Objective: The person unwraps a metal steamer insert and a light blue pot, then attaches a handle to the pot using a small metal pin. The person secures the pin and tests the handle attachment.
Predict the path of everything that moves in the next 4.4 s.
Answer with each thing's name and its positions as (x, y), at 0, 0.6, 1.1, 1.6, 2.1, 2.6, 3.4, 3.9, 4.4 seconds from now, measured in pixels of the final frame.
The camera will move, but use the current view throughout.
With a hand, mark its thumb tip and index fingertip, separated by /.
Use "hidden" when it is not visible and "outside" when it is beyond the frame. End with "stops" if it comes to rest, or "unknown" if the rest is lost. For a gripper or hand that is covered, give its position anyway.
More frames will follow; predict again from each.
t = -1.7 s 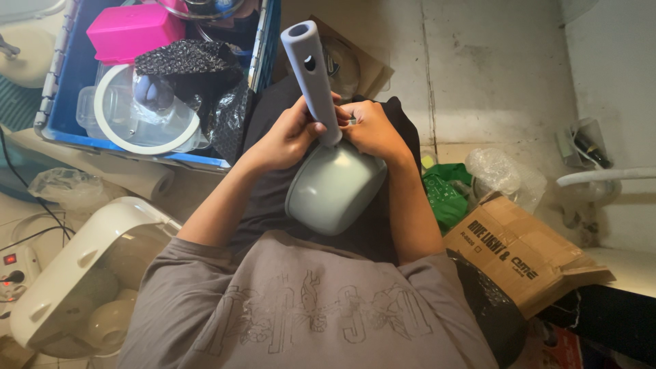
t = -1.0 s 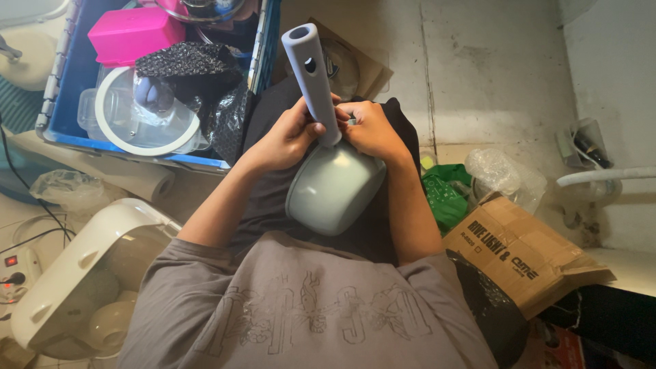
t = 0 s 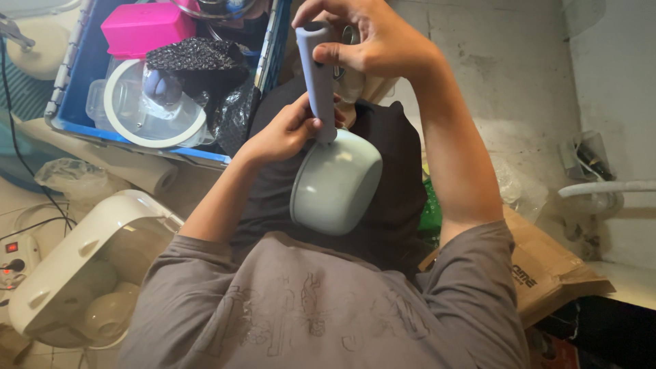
light blue pot: (336, 182) (336, 190) (339, 192) (344, 199) (343, 197) (346, 201) (362, 213) (363, 203) (361, 206)
lavender pot handle: (319, 82) (321, 89) (342, 95) (352, 106) (355, 107) (353, 110) (419, 129) (432, 109) (424, 118)
left hand: (321, 123)/(336, 99) (325, 134)/(339, 112) (327, 139)/(340, 131) (341, 158)/(350, 146) (337, 151)/(352, 146) (337, 153)/(354, 149) (381, 131)/(383, 148) (364, 127)/(367, 155) (371, 133)/(370, 156)
right hand: (313, 60)/(300, 24) (288, 65)/(309, 34) (331, 65)/(327, 34) (342, 85)/(341, 52) (336, 80)/(345, 58) (345, 89)/(343, 58) (457, 87)/(428, 70) (488, 70)/(458, 53) (465, 75)/(442, 63)

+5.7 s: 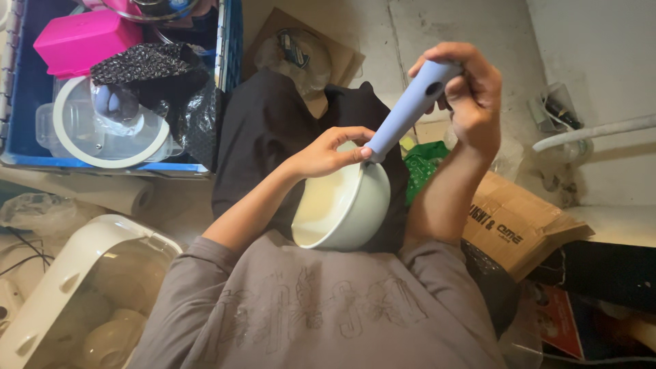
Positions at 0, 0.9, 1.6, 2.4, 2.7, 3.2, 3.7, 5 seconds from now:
light blue pot: (341, 202) (346, 206) (345, 207) (346, 207) (347, 206) (353, 212) (355, 203) (317, 178)
lavender pot handle: (410, 110) (441, 129) (435, 128) (434, 121) (451, 112) outside outside (452, 127)
left hand: (372, 154)/(382, 149) (380, 156)/(392, 141) (380, 156)/(393, 145) (379, 155)/(389, 150) (381, 151)/(388, 154) (372, 162)/(393, 156) (375, 180)/(386, 183) (311, 149)/(315, 136)
right hand: (455, 76)/(434, 61) (502, 107)/(483, 82) (491, 108)/(472, 79) (489, 99)/(469, 72) (524, 82)/(500, 56) outside outside (444, 173)/(515, 202)

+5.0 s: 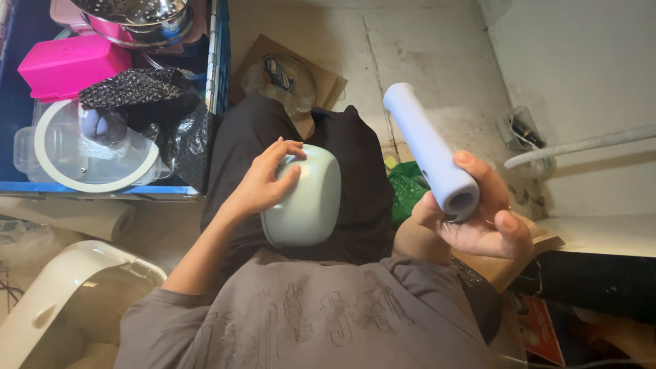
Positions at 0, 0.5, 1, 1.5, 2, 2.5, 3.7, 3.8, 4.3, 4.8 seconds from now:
light blue pot: (303, 197) (315, 196) (316, 203) (316, 203) (316, 203) (316, 203) (316, 203) (316, 203) (302, 200) (319, 206)
lavender pot handle: (430, 149) (403, 163) (384, 157) (398, 128) (395, 127) (386, 127) (361, 141) (361, 140) (389, 141) (373, 145)
left hand: (297, 169)/(300, 156) (326, 180)/(322, 141) (319, 163)/(322, 157) (326, 145)/(324, 140) (329, 149)/(329, 146) (322, 145)/(322, 144) (327, 157)/(322, 148) (319, 158)/(312, 148) (269, 155)/(300, 165) (341, 196)/(320, 136)
right hand: (425, 190)/(490, 216) (429, 190)/(487, 179) (432, 179)/(483, 157) (464, 130)/(472, 103) (454, 127)/(458, 99) (445, 124)/(444, 100) (402, 125)/(384, 124) (411, 125)/(394, 122) (421, 126)/(406, 122) (386, 128)/(370, 126)

